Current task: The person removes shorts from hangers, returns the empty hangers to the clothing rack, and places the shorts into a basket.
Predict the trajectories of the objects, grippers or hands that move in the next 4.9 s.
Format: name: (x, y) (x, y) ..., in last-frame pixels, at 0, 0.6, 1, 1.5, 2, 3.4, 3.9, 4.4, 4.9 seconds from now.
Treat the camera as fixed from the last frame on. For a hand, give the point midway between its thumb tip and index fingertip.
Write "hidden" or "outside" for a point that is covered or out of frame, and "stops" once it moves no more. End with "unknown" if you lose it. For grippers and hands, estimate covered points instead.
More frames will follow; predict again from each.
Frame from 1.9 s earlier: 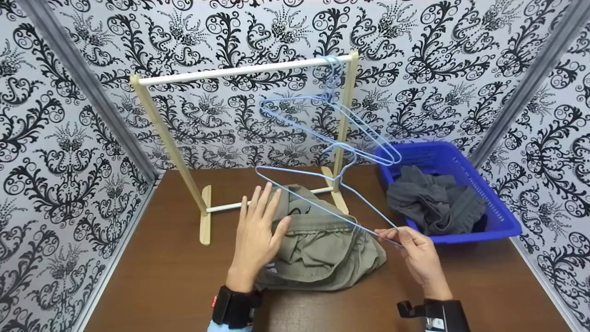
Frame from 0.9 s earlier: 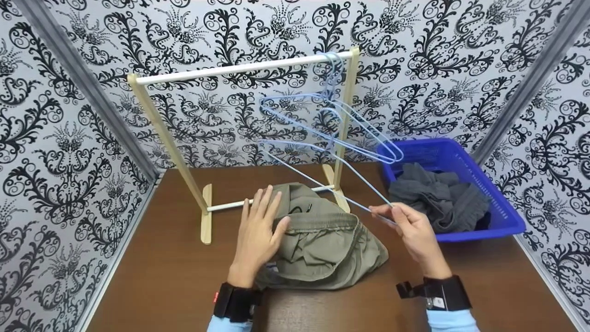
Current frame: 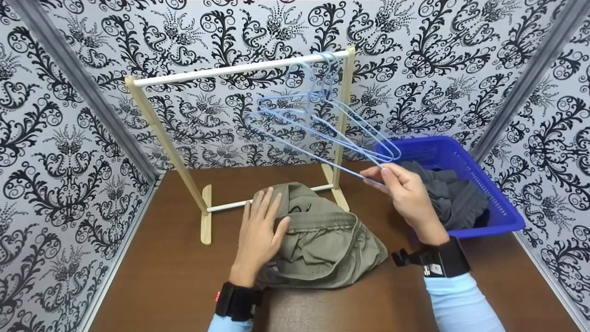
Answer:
light blue wire hanger: (313, 133) (313, 119) (314, 117) (311, 126) (308, 125) (306, 120) stops
right hand: (376, 174) (372, 157) (370, 153) (364, 158) (366, 166) (359, 210) (356, 221) stops

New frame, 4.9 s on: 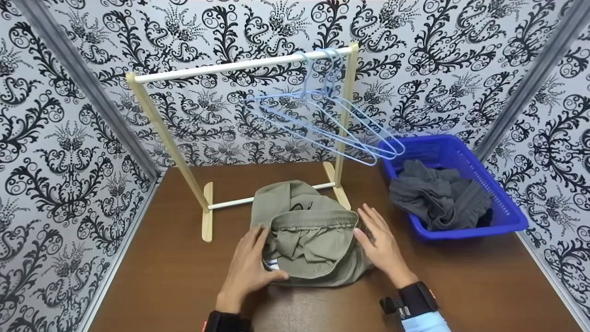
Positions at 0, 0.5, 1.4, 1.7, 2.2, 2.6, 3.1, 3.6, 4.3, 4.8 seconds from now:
left hand: (279, 253) (281, 256) (278, 238) (283, 236) (291, 235) (292, 233) (290, 229) stops
right hand: (359, 223) (356, 223) (352, 225) (351, 225) (340, 230) (324, 236) (306, 247) (301, 233) (297, 239) (301, 241)

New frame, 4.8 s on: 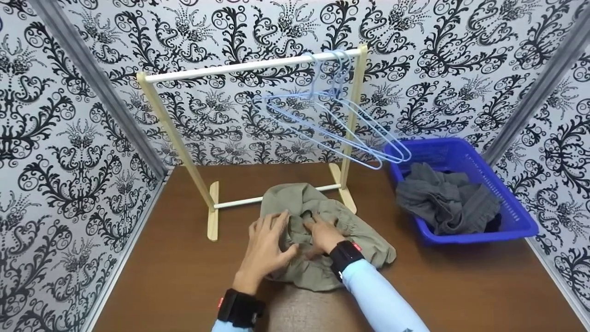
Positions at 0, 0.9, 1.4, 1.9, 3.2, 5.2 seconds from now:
olive green shorts: (319, 238) (332, 243) (338, 242) (347, 240) (363, 228) (455, 180)
left hand: (293, 230) (297, 231) (298, 234) (310, 237) (325, 231) (337, 229)
right hand: (305, 243) (335, 245) (344, 238) (352, 234) (384, 227) (497, 186)

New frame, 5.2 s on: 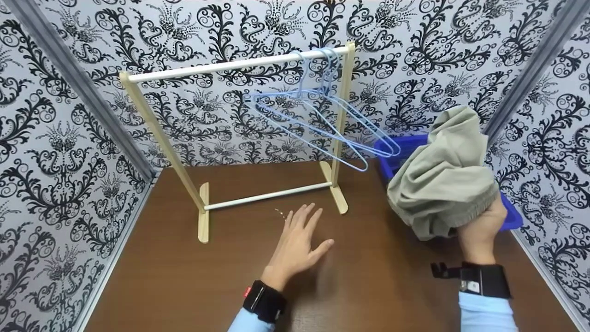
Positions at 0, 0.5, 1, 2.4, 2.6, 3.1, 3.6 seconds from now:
olive green shorts: (442, 175) (438, 178) (439, 176) (443, 180) (442, 183) (437, 188) hidden
left hand: (329, 227) (327, 227) (325, 227) (312, 224) stops
right hand: (483, 180) (468, 183) (462, 181) (462, 190) (458, 192) (453, 195) unknown

